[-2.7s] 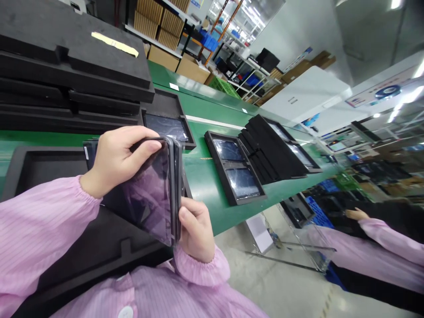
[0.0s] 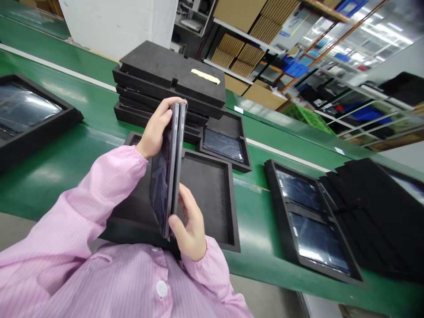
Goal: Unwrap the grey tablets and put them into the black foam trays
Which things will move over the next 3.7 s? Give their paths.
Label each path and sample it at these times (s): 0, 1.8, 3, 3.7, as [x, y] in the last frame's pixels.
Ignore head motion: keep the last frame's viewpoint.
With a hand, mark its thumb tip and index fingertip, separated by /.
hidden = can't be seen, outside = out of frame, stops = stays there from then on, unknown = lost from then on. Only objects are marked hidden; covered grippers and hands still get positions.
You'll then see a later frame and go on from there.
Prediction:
grey tablet: [178, 168] [159, 165] [158, 167] [209, 183]
grey tablet: [164, 170] [116, 151] [124, 149] [135, 166]
clear plastic film: hidden [163, 163] [175, 168] [208, 181]
right hand: [169, 215]/[175, 179] [171, 168]/[177, 164] [187, 179]/[186, 179] [235, 205]/[233, 201]

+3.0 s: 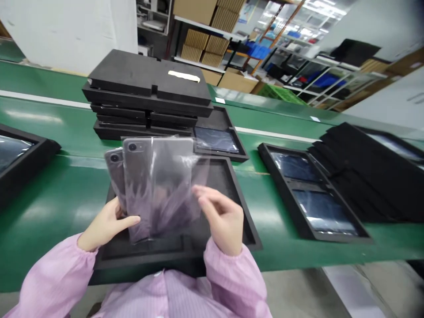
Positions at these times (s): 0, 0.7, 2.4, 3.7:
grey tablet: [159, 187] [217, 191] [213, 200] [213, 200]
grey tablet: [116, 177] [132, 194] [150, 187] [149, 191]
clear plastic film: [179, 187] [215, 189] hidden hidden
clear plastic film: hidden [131, 192] [152, 185] [39, 269]
left hand: [141, 215]/[138, 201] [124, 199]/[118, 195] [129, 223]/[131, 209] [125, 226]/[122, 213]
right hand: [196, 198]/[194, 197] [252, 212]/[246, 204] unknown

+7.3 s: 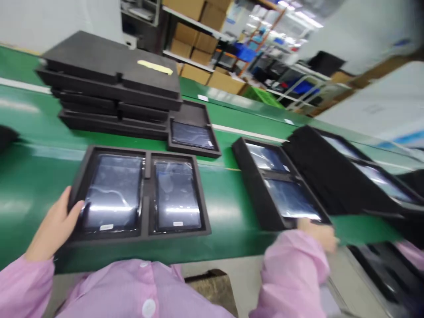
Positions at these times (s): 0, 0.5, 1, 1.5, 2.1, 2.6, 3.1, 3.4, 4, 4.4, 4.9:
grey tablet: [176, 195] [167, 208] [173, 193] [173, 193] [173, 193] [173, 193] [173, 193] [176, 191] [147, 200] [114, 191] [112, 190]
clear plastic film: [114, 193] [122, 193] [118, 195] [80, 208] [111, 185] [111, 185] [111, 185] [111, 185] [111, 185] hidden hidden
clear plastic film: [176, 195] [160, 207] [159, 175] [159, 175] [174, 193] [153, 190] [174, 190] [175, 192] [148, 198] [114, 191] [112, 190]
left hand: [77, 203]/[65, 190] [83, 219]/[66, 197] [83, 221]/[69, 195] [83, 222]/[67, 193] [130, 210]/[131, 195] [156, 214]/[151, 189] [161, 214]/[156, 191] [168, 204]/[158, 192] [128, 201]/[127, 185] [105, 196]/[90, 185] [107, 182]/[105, 183]
right hand: [304, 205]/[323, 205] [139, 162]/[140, 160] [110, 192]/[110, 196] [79, 166]/[76, 163] [185, 167]/[184, 166] [148, 162]/[145, 160] [203, 174]/[199, 170] [187, 208]/[190, 196] [162, 197]/[169, 185] [130, 190]/[140, 180] [132, 187]/[139, 186]

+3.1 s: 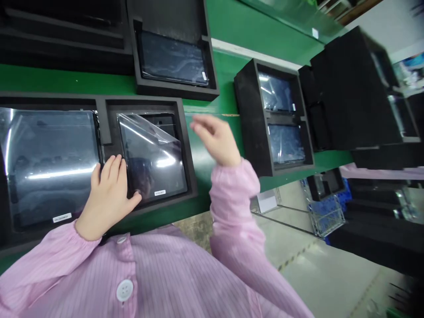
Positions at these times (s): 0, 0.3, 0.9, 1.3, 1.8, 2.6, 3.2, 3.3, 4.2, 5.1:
grey tablet: [52, 168] [52, 168] [52, 168] [51, 175] [51, 183] hidden hidden hidden [42, 189] outside
grey tablet: [152, 156] [153, 157] [107, 180] [59, 171] [45, 175] hidden hidden hidden hidden outside
clear plastic film: [152, 155] [154, 156] [112, 174] [64, 169] [53, 171] hidden hidden hidden hidden hidden
left hand: [137, 187]/[126, 160] [143, 176]/[130, 161] [68, 191]/[69, 164] [43, 181]/[17, 168] [8, 171]/[29, 165] unknown
right hand: [191, 128]/[186, 121] [170, 173]/[174, 158] [131, 171]/[142, 150] [83, 165]/[99, 148] [85, 162]/[98, 157] unknown

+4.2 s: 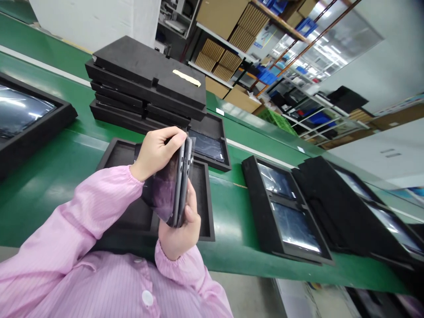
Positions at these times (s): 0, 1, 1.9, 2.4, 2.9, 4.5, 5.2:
grey tablet: [186, 181] [140, 163] [149, 163] [152, 186] [145, 180] [142, 163] [148, 169]
grey tablet: [167, 181] [130, 165] [133, 168] [135, 188] [133, 182] [131, 166] [135, 170]
left hand: [185, 132]/[186, 147] [112, 101]/[131, 112] [133, 114]/[147, 118] [125, 139]/[141, 132] [118, 118]/[141, 141] [118, 98]/[134, 111] [139, 111]/[151, 117]
right hand: [188, 205]/[182, 176] [133, 220]/[143, 188] [107, 254]/[64, 277] [134, 219]/[165, 175] [124, 206]/[137, 173] unknown

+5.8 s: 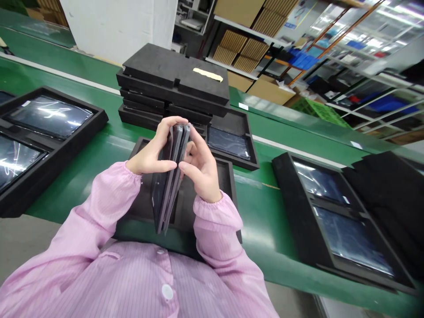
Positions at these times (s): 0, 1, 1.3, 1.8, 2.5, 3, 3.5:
grey tablet: [178, 177] [171, 179] [156, 181] [165, 158] [164, 157] [161, 158] [166, 165]
grey tablet: [165, 178] [161, 180] [151, 180] hidden hidden hidden hidden
clear plastic film: hidden hidden hidden [171, 159] [144, 164] [99, 176] [161, 171]
right hand: [179, 158]/[185, 124] [187, 152]/[184, 134] [158, 159]/[154, 168] [183, 164]/[184, 168] [139, 206]/[132, 210] [147, 209]/[145, 219] [184, 193]/[184, 188]

